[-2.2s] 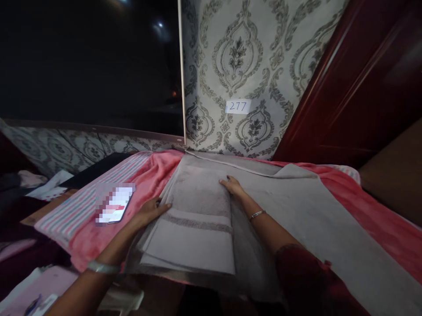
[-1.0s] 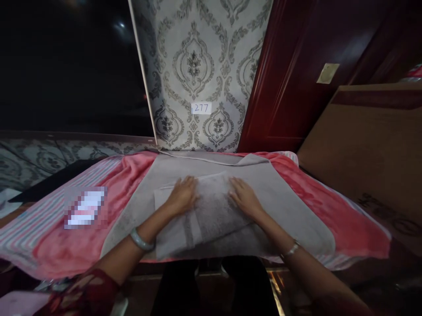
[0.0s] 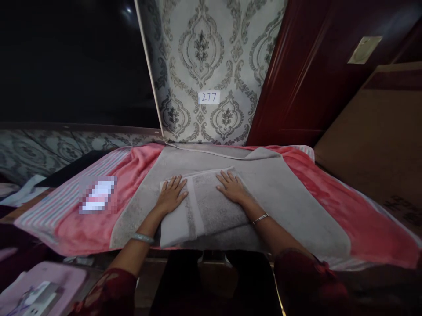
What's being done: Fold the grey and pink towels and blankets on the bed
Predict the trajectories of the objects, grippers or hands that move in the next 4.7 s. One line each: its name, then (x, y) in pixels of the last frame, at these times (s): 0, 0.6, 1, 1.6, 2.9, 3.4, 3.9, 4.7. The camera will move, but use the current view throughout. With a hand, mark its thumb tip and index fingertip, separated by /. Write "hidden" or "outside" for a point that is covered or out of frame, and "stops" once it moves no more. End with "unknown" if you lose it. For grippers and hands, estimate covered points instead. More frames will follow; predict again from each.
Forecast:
left hand: (186, 193)/(186, 181) (197, 206)/(195, 193) (197, 207)/(196, 194) (195, 205)/(193, 193) (178, 186)/(176, 176) (188, 182)/(185, 174) (188, 173)/(180, 174) (189, 199)/(187, 200)
right hand: (218, 187)/(217, 176) (197, 202)/(191, 190) (229, 179)/(229, 170) (220, 200)/(218, 188) (254, 191)/(254, 192) (246, 199)/(251, 195) (250, 181)/(251, 178) (228, 189)/(229, 178)

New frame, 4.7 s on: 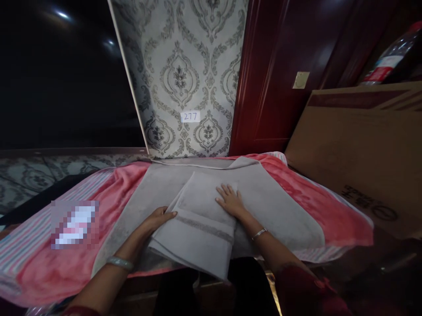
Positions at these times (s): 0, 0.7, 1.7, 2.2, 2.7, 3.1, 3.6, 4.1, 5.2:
light grey towel with stripe: (200, 224) (202, 221) (201, 219) (198, 209) (341, 227) hidden hidden hidden hidden
large grey plush towel: (247, 200) (247, 200) (247, 200) (247, 200) (247, 200) (247, 200) (247, 200) (247, 200) (207, 212)
left hand: (179, 213)/(177, 215) (192, 224)/(190, 208) (183, 200)/(177, 196) unknown
right hand: (217, 199)/(217, 189) (199, 186)/(196, 179) (230, 208)/(232, 209) (219, 201)/(223, 192) outside unknown

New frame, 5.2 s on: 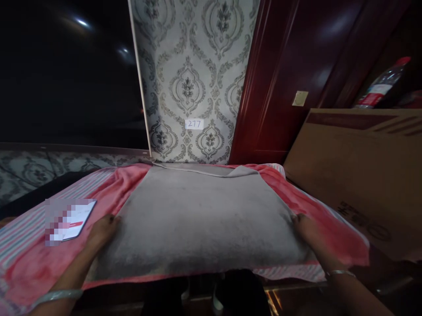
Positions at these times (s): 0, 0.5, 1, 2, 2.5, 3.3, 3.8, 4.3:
large grey plush towel: (204, 219) (209, 214) (210, 226) (207, 209) (203, 216) (206, 226) (206, 226) (208, 223)

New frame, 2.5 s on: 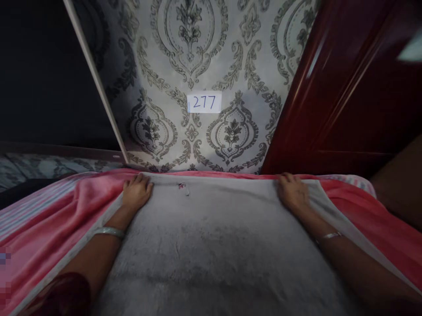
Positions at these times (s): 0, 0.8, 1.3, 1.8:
large grey plush towel: (214, 255) (220, 263) (220, 263) (223, 253)
left hand: (153, 183)/(152, 177) (163, 188)/(159, 179) (143, 233)/(147, 213) unknown
right hand: (275, 184)/(273, 178) (290, 195)/(287, 185) (315, 267)/(303, 240) outside

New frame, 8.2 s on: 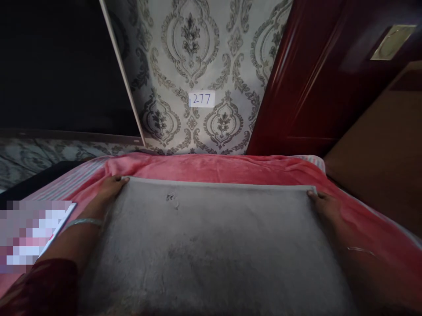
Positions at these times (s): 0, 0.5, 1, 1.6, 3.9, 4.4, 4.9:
large grey plush towel: (214, 246) (214, 244) (212, 241) (213, 239) (214, 219) (211, 244) (266, 243)
left hand: (129, 179)/(126, 183) (133, 181)/(131, 185) (131, 180)/(129, 183) (191, 185)/(192, 185) unknown
right hand: (308, 191)/(307, 195) (301, 193)/(303, 196) (302, 193)/(302, 193) (241, 189)/(237, 187) (353, 258)/(356, 260) (324, 242)/(322, 228) (253, 213)/(238, 213)

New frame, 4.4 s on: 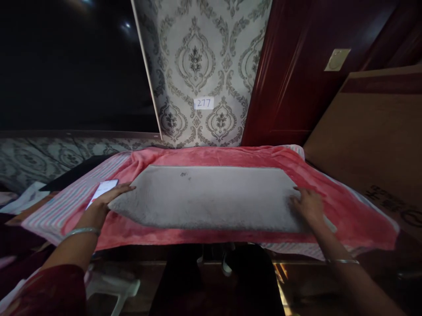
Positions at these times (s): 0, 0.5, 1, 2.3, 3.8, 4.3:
large grey plush towel: (214, 197) (250, 196) (247, 198) (247, 197) (243, 198) (242, 197)
left hand: (141, 185)/(142, 185) (236, 186)/(235, 176) (200, 182)/(201, 177) (220, 210)/(219, 193) (238, 226)/(255, 215) (240, 234)/(258, 221)
right hand: (290, 195)/(291, 189) (242, 179)/(233, 182) (236, 191)/(232, 184) (214, 185)/(209, 176) (306, 199)/(306, 201) (323, 208)/(314, 209)

